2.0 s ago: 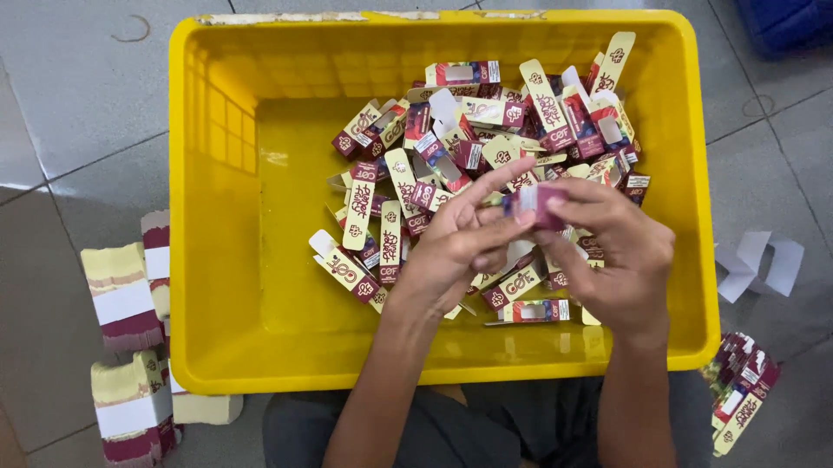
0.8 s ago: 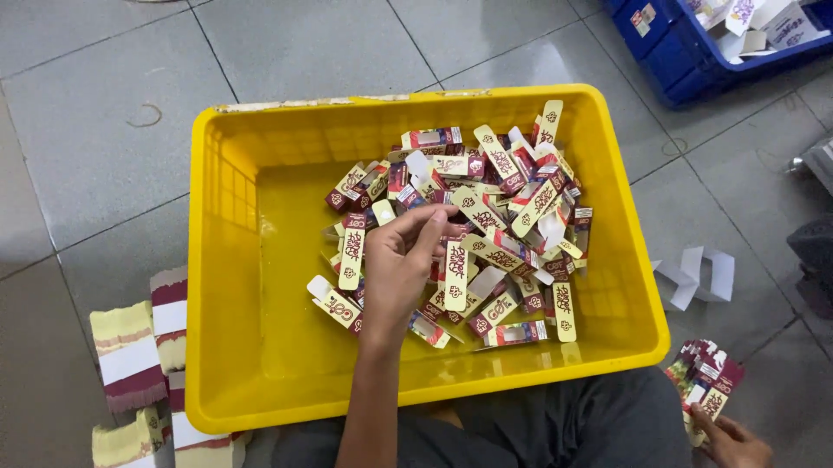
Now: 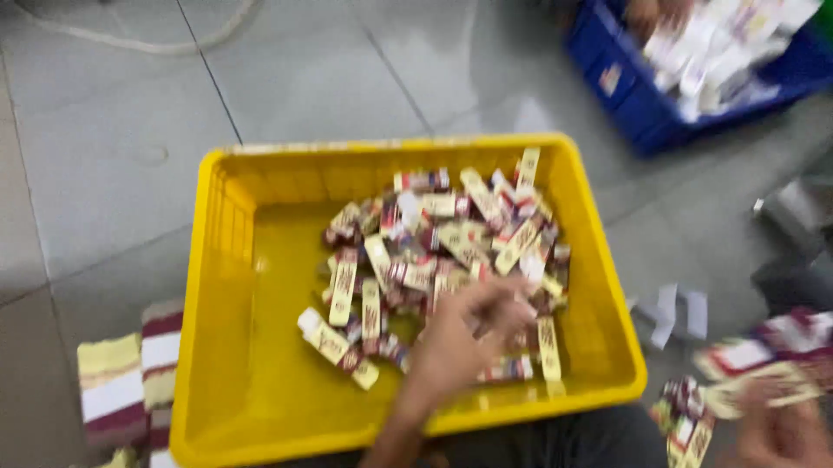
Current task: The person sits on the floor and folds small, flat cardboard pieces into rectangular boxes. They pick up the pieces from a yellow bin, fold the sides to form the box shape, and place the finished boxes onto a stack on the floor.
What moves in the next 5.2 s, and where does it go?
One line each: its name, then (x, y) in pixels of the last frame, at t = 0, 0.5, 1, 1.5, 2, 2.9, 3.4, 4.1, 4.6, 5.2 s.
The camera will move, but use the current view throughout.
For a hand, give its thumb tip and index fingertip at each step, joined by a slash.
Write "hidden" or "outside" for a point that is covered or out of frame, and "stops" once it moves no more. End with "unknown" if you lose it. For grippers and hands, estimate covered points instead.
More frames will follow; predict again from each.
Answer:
maroon and cream carton: (765, 372) (509, 258) (494, 269) (491, 262) (476, 255) (487, 249) (490, 258) (486, 259) (485, 259) (483, 266)
left hand: (523, 318)/(532, 282) (507, 286)/(511, 244) (510, 305)/(473, 268) (496, 293)/(487, 271) (455, 266)/(471, 270) (480, 285)/(496, 269) (490, 295)/(494, 266) (485, 290)/(487, 265) (486, 284)/(487, 263) (478, 287)/(486, 265)
right hand: (750, 403)/(760, 382) (494, 302)/(512, 270) (494, 314)/(482, 289) (484, 311)/(486, 289) (474, 298)/(481, 248) (501, 295)/(500, 256) (502, 301)/(500, 262) (497, 295)/(497, 270) (499, 291)/(502, 275) (496, 307)/(494, 284)

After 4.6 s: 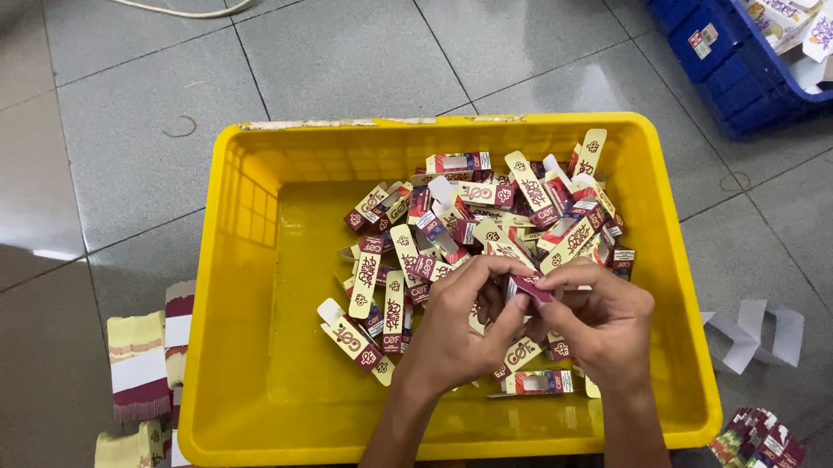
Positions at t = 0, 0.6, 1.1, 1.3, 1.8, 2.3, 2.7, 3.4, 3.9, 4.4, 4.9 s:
maroon and cream carton: (523, 282) (519, 290) (508, 288) (499, 292) (490, 281) (490, 282) (490, 277) (490, 276) (494, 276) (498, 281) (500, 282)
left hand: (523, 304)/(526, 277) (513, 306)/(525, 278) (508, 304)/(514, 267) (501, 307)/(510, 259) (493, 289)/(496, 245) (492, 285)/(489, 246) (488, 280)/(486, 248) (487, 278)/(479, 246) (494, 278)/(489, 247) (498, 282)/(492, 248) (501, 281)/(493, 245)
right hand: (540, 308)/(544, 289) (535, 328)/(533, 301) (524, 311)/(528, 293) (520, 316)/(524, 300) (516, 307)/(506, 283) (511, 292)/(508, 288) (510, 287)/(507, 283) (513, 283)/(508, 269) (514, 283)/(509, 271) (522, 277)/(516, 271) (522, 281)/(523, 285)

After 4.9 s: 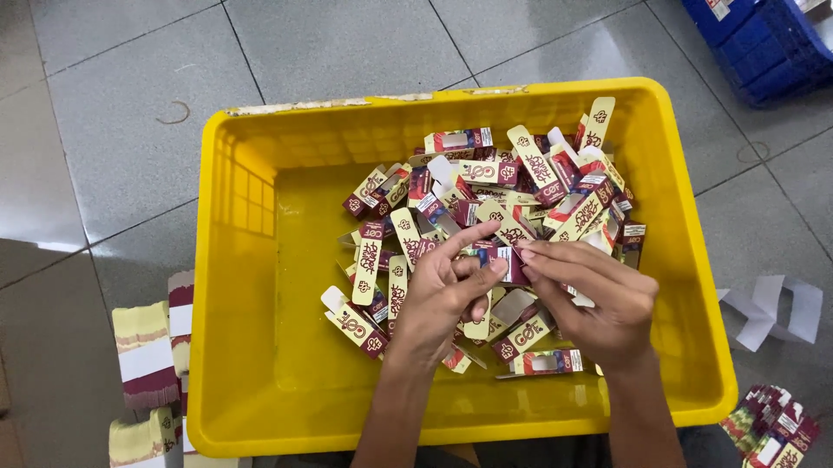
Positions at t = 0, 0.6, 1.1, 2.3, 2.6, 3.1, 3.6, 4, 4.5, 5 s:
maroon and cream carton: (501, 263) (499, 260) (491, 259) (497, 252) (500, 250) (497, 250) (507, 250) stops
left hand: (502, 262)/(494, 224) (503, 264)/(489, 221) (487, 261)/(485, 226) (496, 255)/(494, 220) (497, 250)/(493, 221) (489, 249)/(490, 219) (501, 250)/(497, 220) (503, 250)/(503, 222) (498, 250)/(498, 206) (495, 249)/(496, 210)
right hand: (523, 262)/(524, 266) (522, 260)/(522, 265) (507, 274)/(506, 266) (513, 263)/(513, 257) (514, 265)/(515, 254) (509, 268)/(510, 260) (516, 268)/(519, 258) (520, 263)/(521, 253) stops

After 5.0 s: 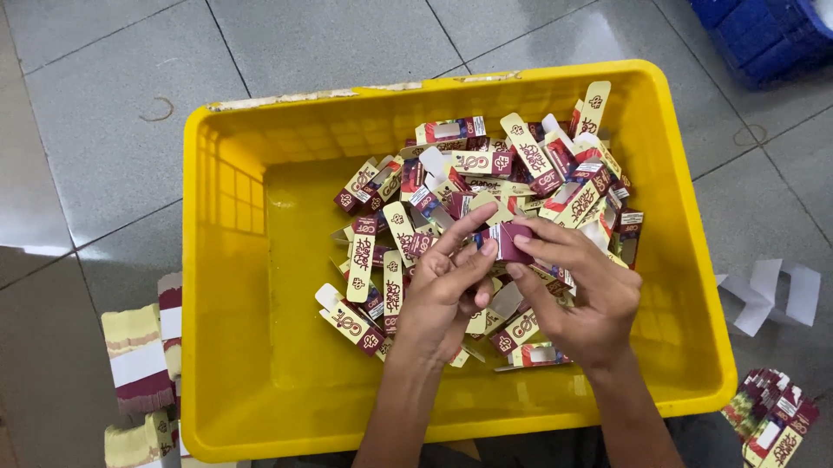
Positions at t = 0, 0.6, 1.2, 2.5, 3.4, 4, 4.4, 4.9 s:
maroon and cream carton: (505, 242) (506, 239) (503, 241) (517, 254) stops
maroon and cream carton: hidden hidden (790, 451) (790, 451) (765, 425) (779, 427) outside (502, 310)
left hand: (490, 246)/(490, 204) (488, 237)/(488, 208) (490, 240)/(492, 193) (403, 244)/(374, 191) (438, 308)/(448, 299) (382, 281)/(386, 273) (415, 276)/(418, 261) (493, 324)/(484, 276)
right hand: (513, 260)/(519, 243) (510, 255)/(519, 236) (511, 259)/(516, 244) (581, 260)/(639, 179) (723, 437)/(755, 424) (743, 427)/(769, 442) (779, 450)/outside (500, 325)/(504, 308)

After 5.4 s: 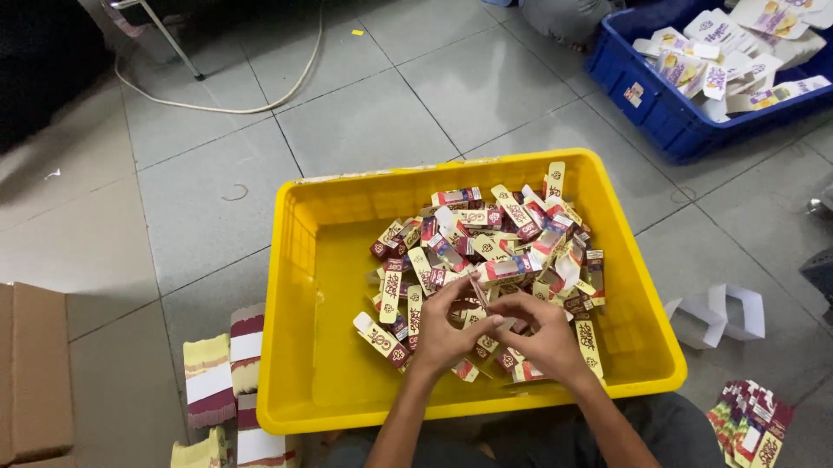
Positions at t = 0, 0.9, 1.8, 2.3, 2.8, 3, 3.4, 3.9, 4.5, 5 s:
maroon and cream carton: (479, 298) (489, 317) (480, 302) (481, 296) (495, 306) (495, 308) (497, 317) (505, 309) (506, 301) (505, 302)
left hand: (503, 326)/(481, 276) (502, 347)/(497, 296) (494, 327)/(486, 312) (493, 308)/(476, 283) (494, 316)/(496, 285) (497, 319)/(494, 287) (494, 319)/(499, 286) (480, 306)/(495, 302) (501, 320)/(501, 285) (490, 316)/(505, 296)
right hand: (487, 331)/(491, 309) (487, 357)/(491, 331) (485, 335)/(492, 306) (486, 323)/(490, 295) (495, 323)/(490, 294) (488, 330)/(487, 297) (488, 341)/(501, 311) (495, 328)/(509, 319) (501, 318)/(503, 282) (498, 324)/(498, 295)

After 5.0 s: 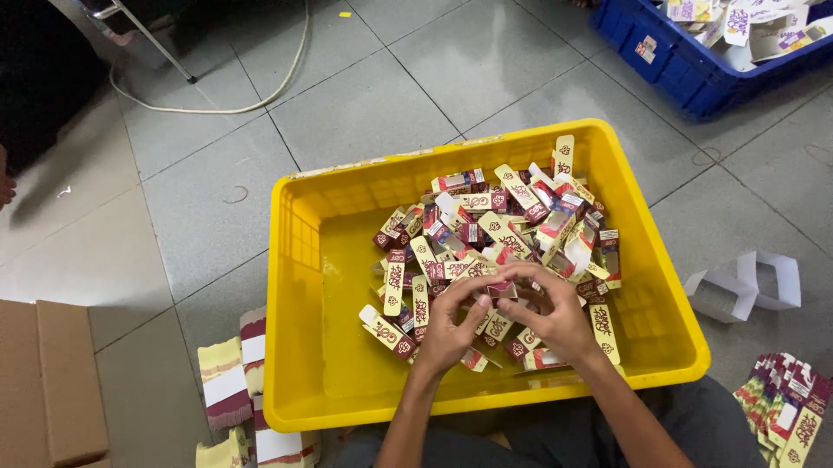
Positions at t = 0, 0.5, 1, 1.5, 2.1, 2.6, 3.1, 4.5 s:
right hand: (497, 307)/(496, 277) (497, 312)/(498, 283) (496, 315)/(490, 280) (507, 301)/(491, 284) (506, 304)/(489, 286) (498, 307)/(488, 282) (503, 303)/(496, 287) (505, 305)/(491, 293)

